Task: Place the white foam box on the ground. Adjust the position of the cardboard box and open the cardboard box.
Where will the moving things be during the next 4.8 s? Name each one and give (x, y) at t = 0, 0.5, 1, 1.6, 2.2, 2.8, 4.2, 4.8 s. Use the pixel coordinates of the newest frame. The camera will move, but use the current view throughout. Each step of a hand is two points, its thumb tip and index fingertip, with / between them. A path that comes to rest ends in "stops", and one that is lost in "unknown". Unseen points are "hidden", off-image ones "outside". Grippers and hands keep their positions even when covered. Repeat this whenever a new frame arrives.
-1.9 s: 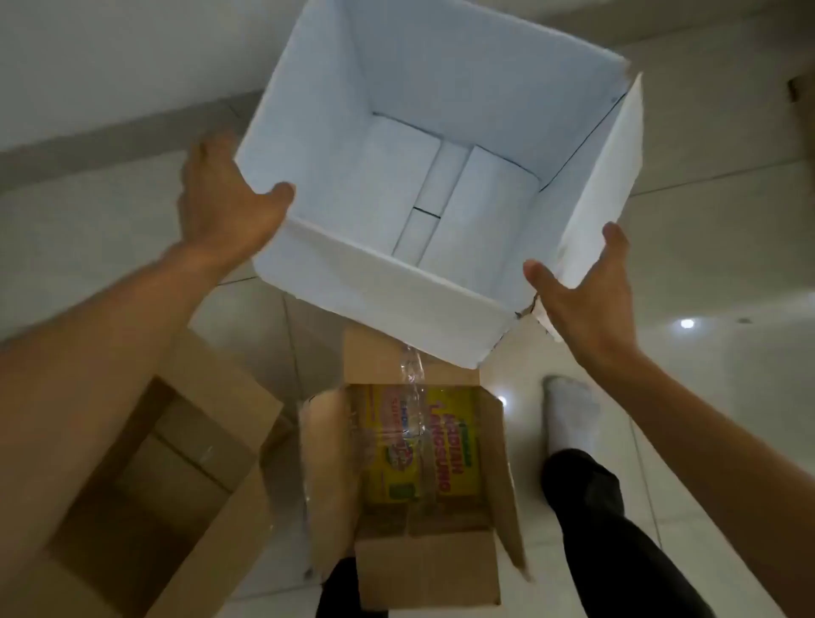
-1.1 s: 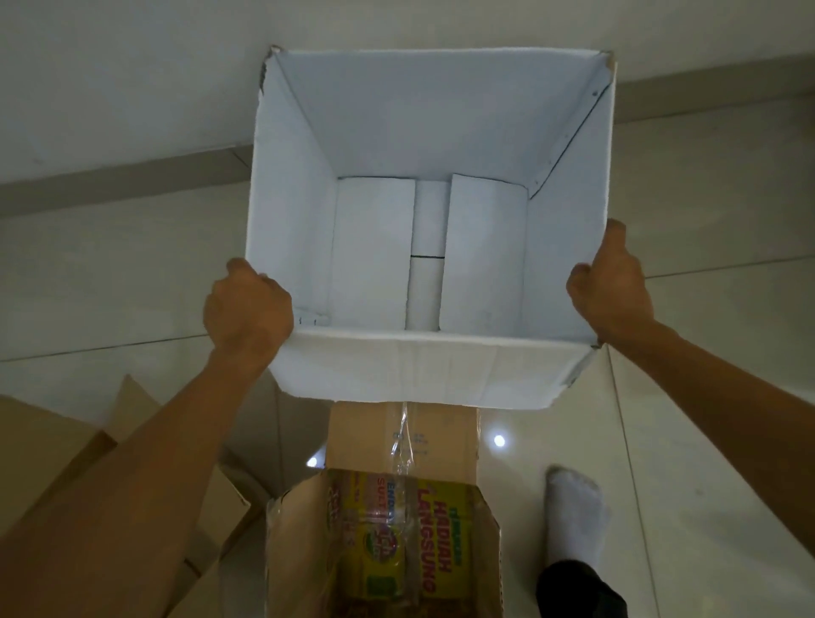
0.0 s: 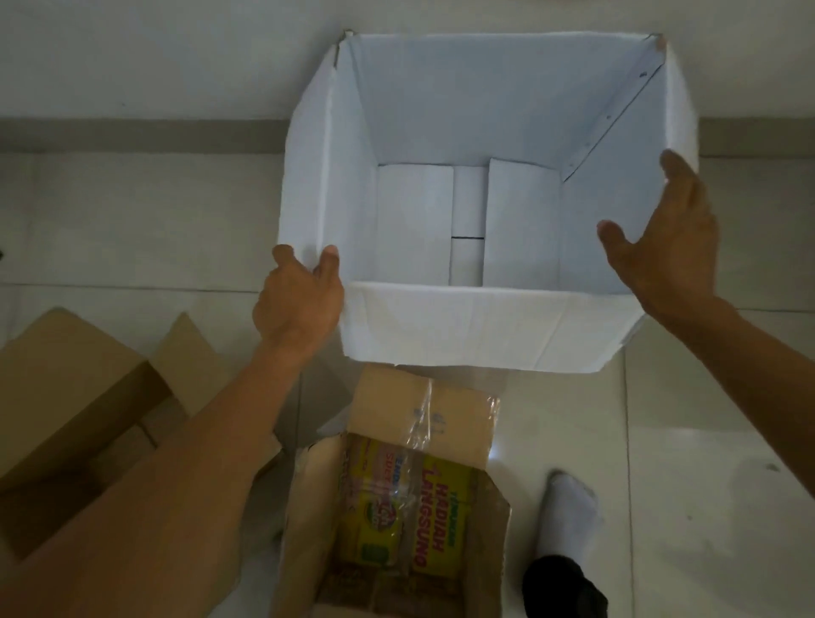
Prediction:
large white box: (484, 204) (489, 232) stops
plain brown cardboard box: (108, 459) (108, 459) (108, 459) (121, 479) (116, 477) (126, 485) (126, 473) (126, 473)
left hand: (327, 247)/(289, 251) (170, 435)/(159, 410) outside outside outside outside outside outside/(270, 599)
right hand: (602, 222)/(670, 158) (333, 447)/(349, 390) (175, 550)/(201, 482) (214, 485)/(235, 424) (189, 519)/(209, 502) (175, 610)/(186, 612) outside outside

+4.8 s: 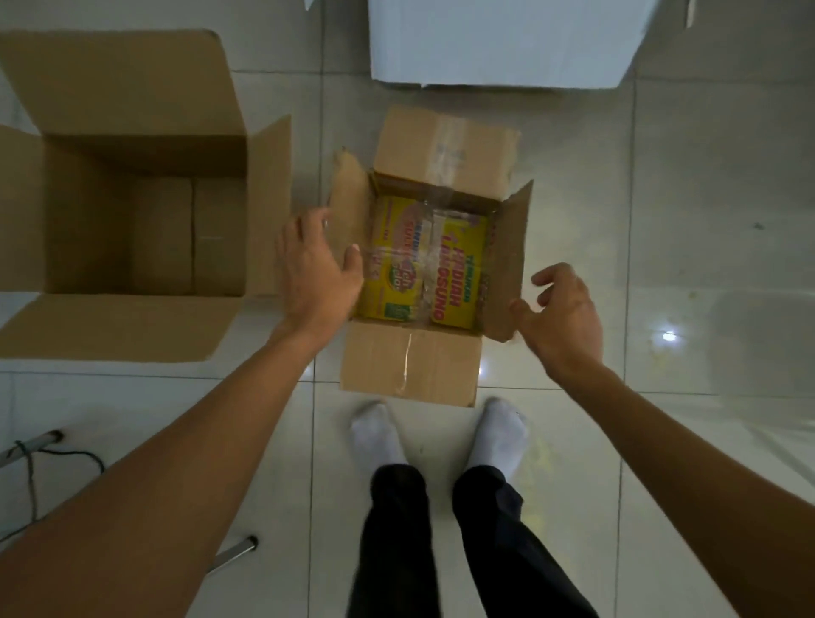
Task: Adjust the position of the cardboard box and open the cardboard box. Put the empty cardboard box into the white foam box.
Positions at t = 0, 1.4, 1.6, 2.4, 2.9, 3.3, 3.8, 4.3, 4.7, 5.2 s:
plain brown cardboard box: (140, 214) (140, 214) (140, 214) (140, 214) (140, 214) (140, 214) (140, 214) (160, 212) (140, 207) (57, 178)
small cardboard box with yellow label: (427, 261) (436, 265) (440, 269) (445, 259) (443, 264) (438, 310) stops
left hand: (356, 243)/(326, 210) (348, 328)/(356, 323) (365, 355)/(371, 342) (406, 357)/(409, 360) (396, 356)/(398, 361) (325, 320)/(331, 349) (113, 235)/(97, 255) outside outside outside
right hand: (511, 292)/(532, 283) (545, 363)/(579, 349) (527, 368)/(550, 368) (593, 327)/(594, 315) (584, 339)/(593, 327) (504, 308)/(521, 288) (278, 246)/(313, 222) (258, 224)/(275, 216) (224, 220)/(219, 221) (237, 169)/(231, 182)

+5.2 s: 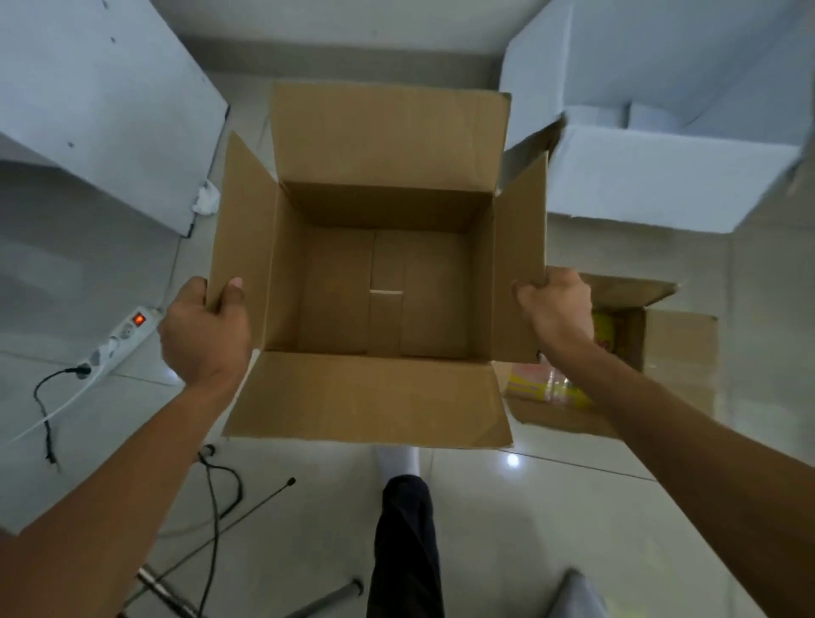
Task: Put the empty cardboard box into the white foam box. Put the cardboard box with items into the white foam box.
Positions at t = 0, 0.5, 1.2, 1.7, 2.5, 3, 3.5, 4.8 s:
plain brown cardboard box: (385, 270) (654, 133) outside (694, 44) (642, 97) (644, 96) (652, 86) (652, 86)
small cardboard box with yellow label: (605, 357) (605, 357) (605, 357) (605, 357) (605, 357) (605, 357) (605, 357) (583, 353)
left hand: (234, 280)/(224, 314) (513, 86)/(489, 147) outside outside (583, 66)/(570, 62) (606, 104)/(579, 88) (602, 180)/(576, 160) (506, 345)/(455, 333)
right hand: (522, 283)/(516, 290) outside outside outside (782, 66)/(791, 65) (742, 127)/(752, 101) (776, 201)/(778, 178) (696, 386)/(720, 372)

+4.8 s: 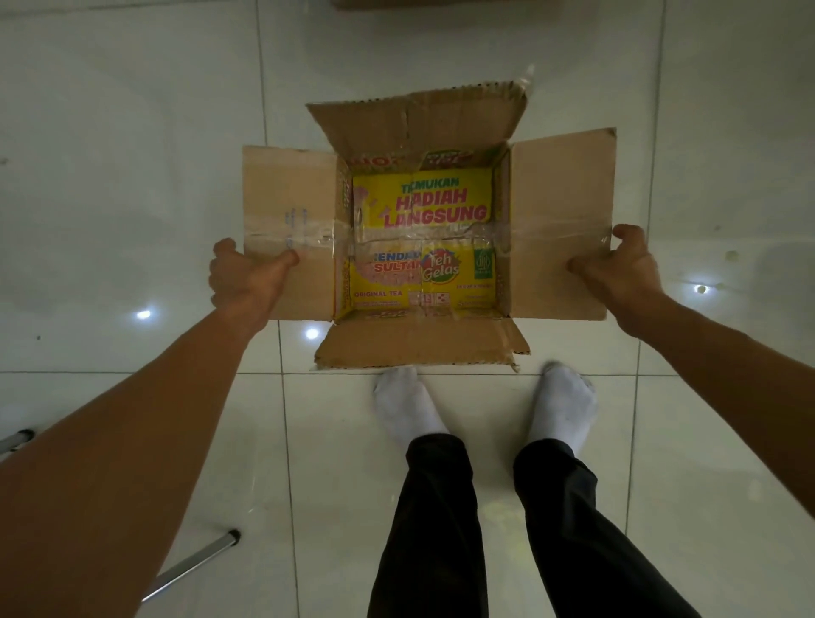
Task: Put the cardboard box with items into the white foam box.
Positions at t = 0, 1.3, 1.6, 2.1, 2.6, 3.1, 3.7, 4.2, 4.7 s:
small cardboard box with yellow label: (423, 236) outside hidden outside outside outside outside outside outside

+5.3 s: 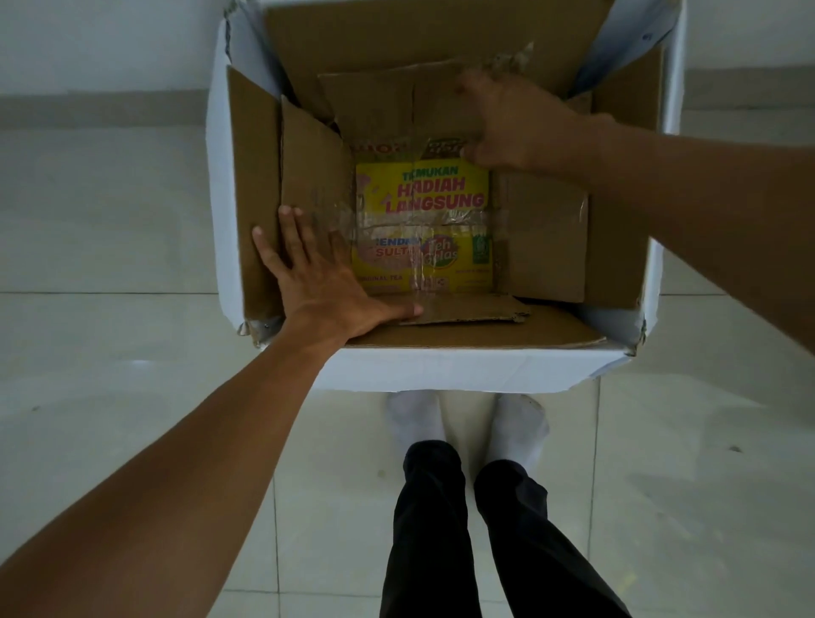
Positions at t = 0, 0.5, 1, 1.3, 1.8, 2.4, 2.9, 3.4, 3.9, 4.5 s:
large white box: (443, 223) (443, 223) (443, 223) (443, 223) (438, 220) (461, 248) (578, 303) (725, 320) (808, 334) outside
plain brown cardboard box: (441, 178) (441, 178) (441, 178) (441, 178) (441, 178) (484, 219) (636, 291) (814, 315) outside outside
small cardboard box with yellow label: (423, 214) (426, 217) (426, 217) (426, 217) (426, 217) (473, 254) (603, 314) (749, 337) outside outside
left hand: (423, 302)/(332, 219) (393, 276)/(328, 223) (384, 299)/(293, 200) (360, 255)/(267, 185) (297, 249)/(209, 190) (326, 310)/(303, 305) (491, 384)/(457, 371) (680, 410)/(644, 395) (768, 427)/(742, 417) (785, 442)/(751, 422)
right hand: (466, 153)/(460, 82) (495, 176)/(491, 123) (564, 306)/(551, 247) (561, 283)/(588, 229) (598, 282)/(650, 201) (674, 310)/(688, 274) outside outside outside outside

